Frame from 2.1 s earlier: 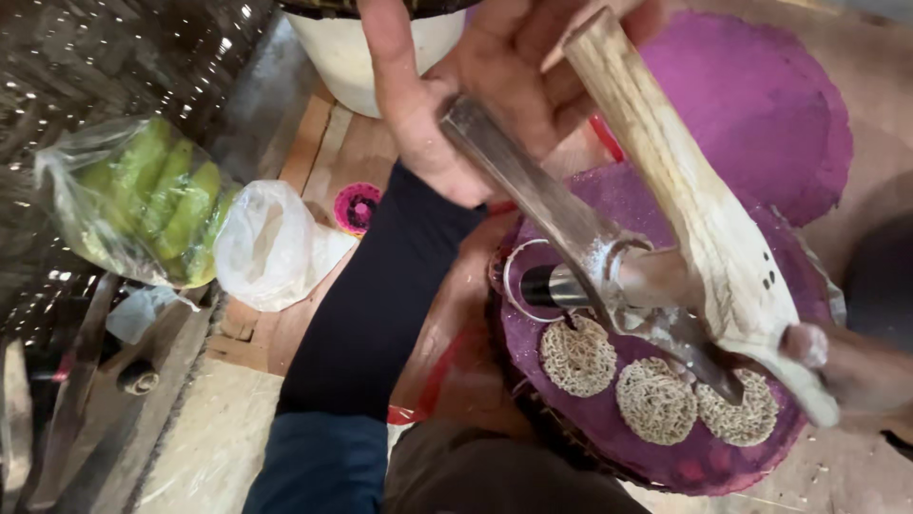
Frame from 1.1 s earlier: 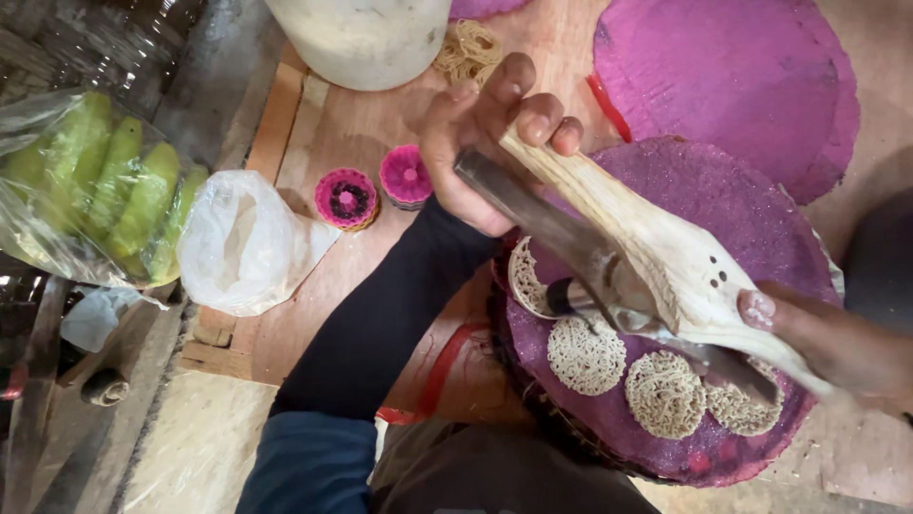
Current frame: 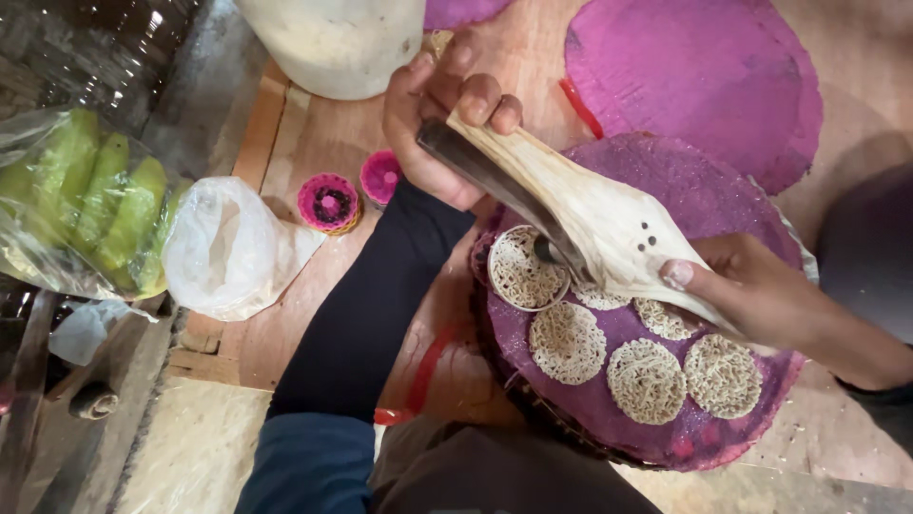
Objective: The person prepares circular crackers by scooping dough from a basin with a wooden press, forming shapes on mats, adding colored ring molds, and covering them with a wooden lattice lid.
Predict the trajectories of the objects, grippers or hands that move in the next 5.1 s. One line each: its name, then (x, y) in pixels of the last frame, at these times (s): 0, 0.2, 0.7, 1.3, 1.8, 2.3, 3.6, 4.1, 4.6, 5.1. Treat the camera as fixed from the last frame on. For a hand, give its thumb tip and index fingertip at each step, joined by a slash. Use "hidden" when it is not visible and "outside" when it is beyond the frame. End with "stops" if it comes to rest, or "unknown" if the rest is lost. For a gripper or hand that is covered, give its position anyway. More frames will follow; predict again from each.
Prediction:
dark wooden press handle with metal barrel: (559, 240) (582, 227) (540, 204) (592, 215) (571, 215) (516, 237) outside outside outside outside
light wooden press plunger: (621, 236) (656, 229) (646, 176) (669, 155) (629, 140) (661, 209) outside outside outside outside
white plastic ring mold: (528, 267) (528, 267) (528, 267) (584, 286) hidden hidden (561, 141) stops
left hand: (414, 53)/(452, 56) (443, 71)/(496, 54) (633, 235)/(626, 180) (671, 242)/(659, 167) (646, 236)/(637, 165) (653, 242)/(657, 174) outside outside outside outside
right hand: (669, 272)/(668, 297) (700, 270)/(675, 271) (637, 221)/(619, 212) (554, 312)/(586, 230) (659, 194)/(589, 176) outside outside outside outside outside

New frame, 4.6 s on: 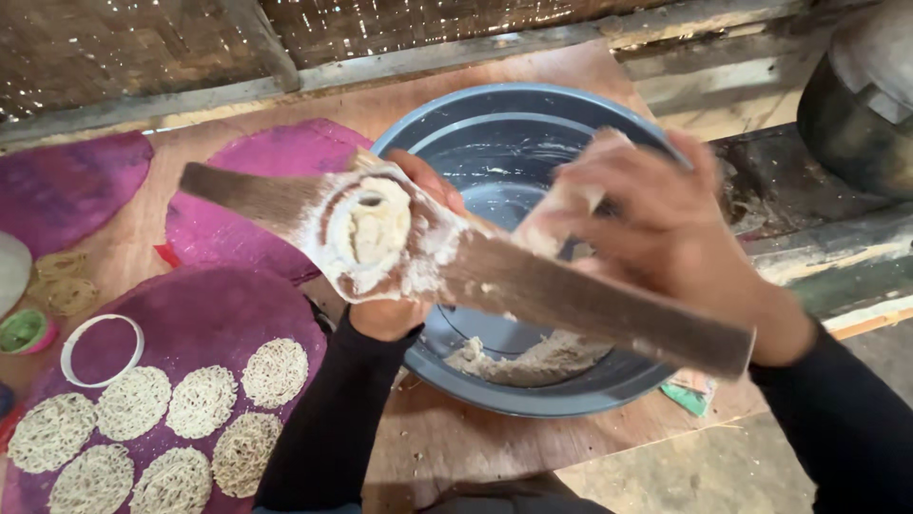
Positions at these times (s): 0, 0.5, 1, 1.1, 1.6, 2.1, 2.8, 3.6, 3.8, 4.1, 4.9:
dark wooden press handle with metal barrel: (374, 231) (386, 211) (380, 268) (402, 276) (520, 335) (576, 344) (533, 228) (547, 262) (526, 237) (543, 272) (474, 210)
light wooden press plunger: (549, 236) (544, 285) (504, 196) (505, 198) (480, 217) (491, 233) (467, 147) (510, 193) (479, 190) (497, 188) (411, 168)
long wooden-handled spatula: (654, 228) (654, 228) (646, 262) (670, 231) hidden hidden (692, 353) (627, 298) (682, 280) (625, 284) (581, 299)
left hand: (410, 247)/(415, 200) (387, 222)/(410, 183) (414, 229)/(392, 203) (442, 243)/(414, 215) (538, 287)/(470, 242) (568, 309)/(499, 270) (523, 193)/(513, 200) (566, 259)/(555, 226) (552, 244)/(539, 222) (477, 192)/(525, 206) (508, 211)/(464, 185)
right hand: (588, 275)/(571, 240) (589, 309)/(573, 308) (609, 295)/(601, 281) (623, 297)/(605, 268) (700, 333)/(681, 307) (609, 380)/(598, 369) (704, 372)/(690, 352) (704, 365)/(671, 305) (767, 337)/(757, 303) (695, 341)/(675, 290) (642, 343)/(631, 313)

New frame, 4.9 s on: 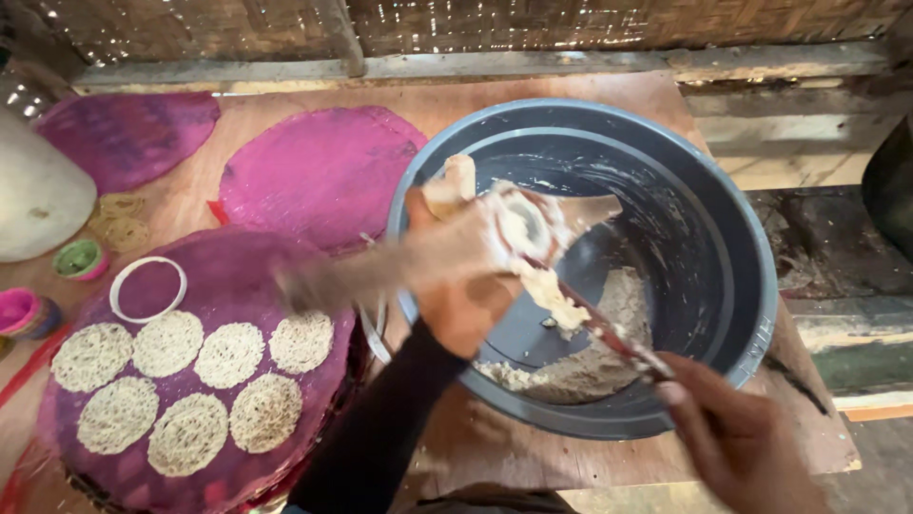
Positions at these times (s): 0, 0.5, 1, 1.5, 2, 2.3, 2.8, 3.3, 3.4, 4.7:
dark wooden press handle with metal barrel: (511, 231) (267, 276) (22, 308) (80, 460) (117, 348) (156, 272) (121, 280) (122, 279) (117, 281) (149, 281)
light wooden press plunger: (454, 183) (529, 344) (501, 274) (213, 323) (191, 300) (260, 234) (154, 240) (152, 241) (147, 245) (185, 262)
long wooden-handled spatula: (606, 331) (780, 340) hidden hidden hidden hidden hidden hidden hidden hidden
left hand: (545, 237)/(504, 206) (397, 222)/(386, 194) (179, 330)/(187, 317) (119, 484)/(95, 447) (158, 374)/(157, 324) (53, 201)/(74, 180) outside outside outside outside
right hand: (664, 385)/(656, 352) (653, 324)/(637, 301) (543, 267)/(464, 281) (215, 424)/(239, 302) (201, 416)/(235, 278) (242, 291)/(288, 218) (262, 265)/(302, 228) (277, 267)/(306, 253) (278, 270)/(305, 261) (324, 286)/(358, 330)

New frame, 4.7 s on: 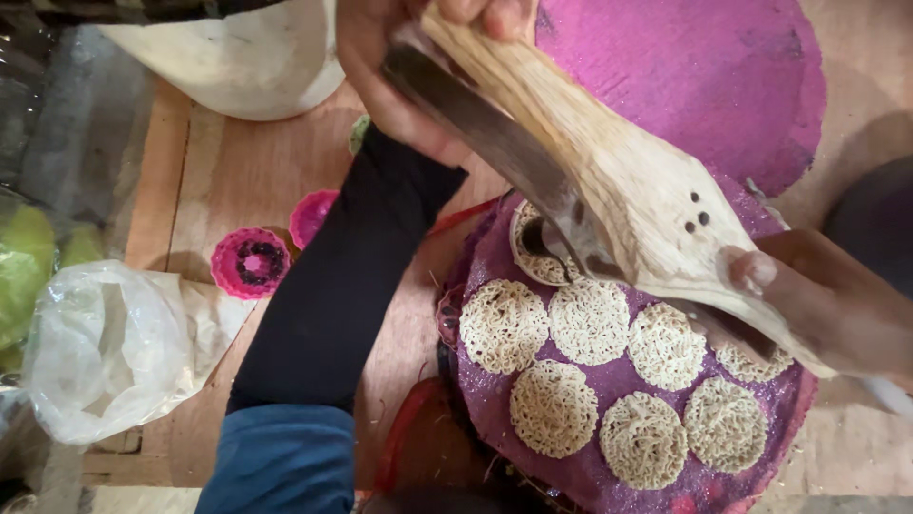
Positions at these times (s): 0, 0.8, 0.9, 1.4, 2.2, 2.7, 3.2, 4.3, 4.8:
dark wooden press handle with metal barrel: (571, 221) (674, 194) (685, 185) (412, 223) (452, 222) (766, 231) (633, 231) (584, 205) (615, 222)
light wooden press plunger: (659, 214) (790, 184) (802, 174) (554, 187) (545, 180) outside (708, 223) (657, 203) (679, 215)
left hand: outside/(421, 10) outside (522, 87)/(534, 57) (511, 228)/(494, 180) (526, 233)/(513, 188) (593, 88)/(630, 109) (466, 40)/(549, 72) unknown
right hand: (746, 263)/(721, 312) (712, 241)/(703, 243) (700, 244)/(694, 238) (559, 251)/(536, 223) (617, 284)/(615, 203) (804, 295)/(719, 273) (777, 247)/(709, 296) (723, 243)/(725, 288) (743, 244)/(763, 303)

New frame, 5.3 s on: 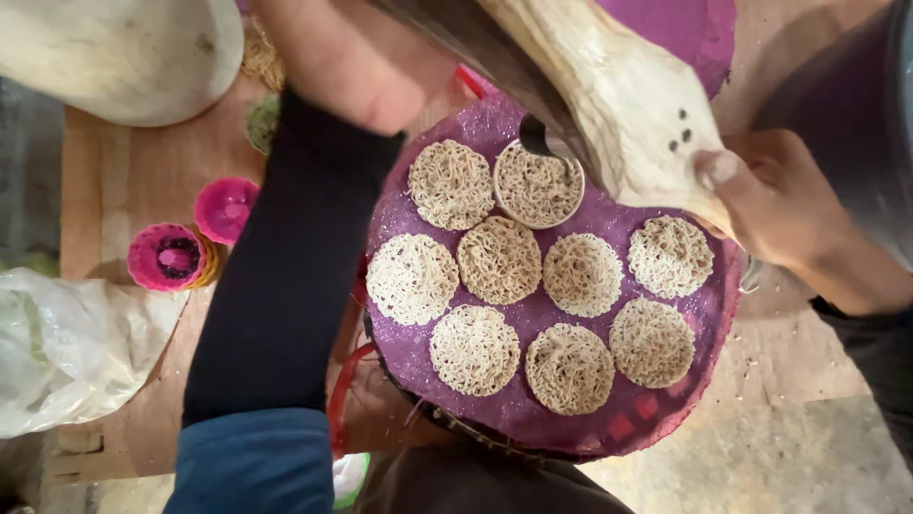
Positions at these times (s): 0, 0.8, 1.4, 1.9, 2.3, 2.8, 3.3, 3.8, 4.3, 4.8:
dark wooden press handle with metal barrel: (559, 126) (529, 165) (547, 156) (545, 150) (548, 150) (542, 145) (521, 163) (570, 265) outside outside
light wooden press plunger: (642, 121) (590, 87) (589, 72) (588, 67) (584, 67) (569, 64) (548, 85) (587, 173) outside outside
white plastic ring mold: (539, 183) (609, 191) (590, 185) (607, 187) (600, 189) (609, 191) (690, 141) (648, 138) (598, 135) (598, 135)
left hand: outside (634, 162)/(614, 97) (627, 168)/(624, 100) (627, 169)/(617, 92) (625, 171)/(621, 103) (591, 168)/(608, 110) (598, 168)/(586, 107) (620, 195)/(627, 145) outside outside
right hand: (704, 151)/(705, 203) (619, 232)/(600, 142) (591, 220)/(594, 129) (606, 222)/(610, 128) (607, 218)/(599, 135) (625, 217)/(622, 131) (649, 212)/(684, 111) (861, 169)/(818, 195) unknown

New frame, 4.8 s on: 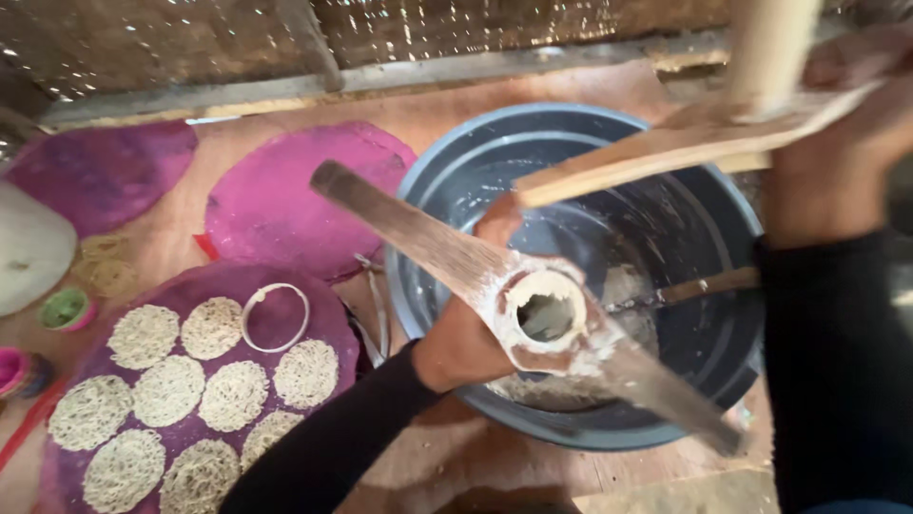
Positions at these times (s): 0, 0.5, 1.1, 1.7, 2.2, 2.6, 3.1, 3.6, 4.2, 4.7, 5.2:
dark wooden press handle with metal barrel: (542, 311) (534, 317) (568, 313) (571, 306) (570, 268) (565, 290) (551, 231) (547, 221) (538, 203) (530, 223) (527, 221)
light wooden press plunger: (749, 114) (543, 190) (521, 202) (519, 202) (514, 182) (538, 201) (496, 177) (494, 170) (494, 144) (484, 153) (482, 147)
long wooden-handled spatula: (682, 291) (804, 276) (709, 316) (719, 361) (728, 402) (714, 320) (713, 305) (651, 321) (738, 315) (597, 308) (632, 287)
left hand: (578, 335)/(565, 265) (528, 271)/(517, 227) (570, 258)/(548, 235) (586, 271)/(552, 230) (564, 236)/(554, 213) (578, 279)/(580, 244) (558, 240)/(536, 203) (564, 216)/(503, 189) (548, 188)/(498, 168) (531, 186)/(497, 170) (497, 172)/(465, 176)
right hand: (909, 32)/(872, 63) (689, 278)/(677, 267) (745, 331)/(747, 319) (610, 378)/(606, 368) (766, 413)/(751, 408) (744, 342)/(735, 316) (791, 345)/(786, 312) (704, 380)/(685, 351) (692, 319)/(679, 291) (628, 289)/(621, 290) (680, 289)/(664, 286)

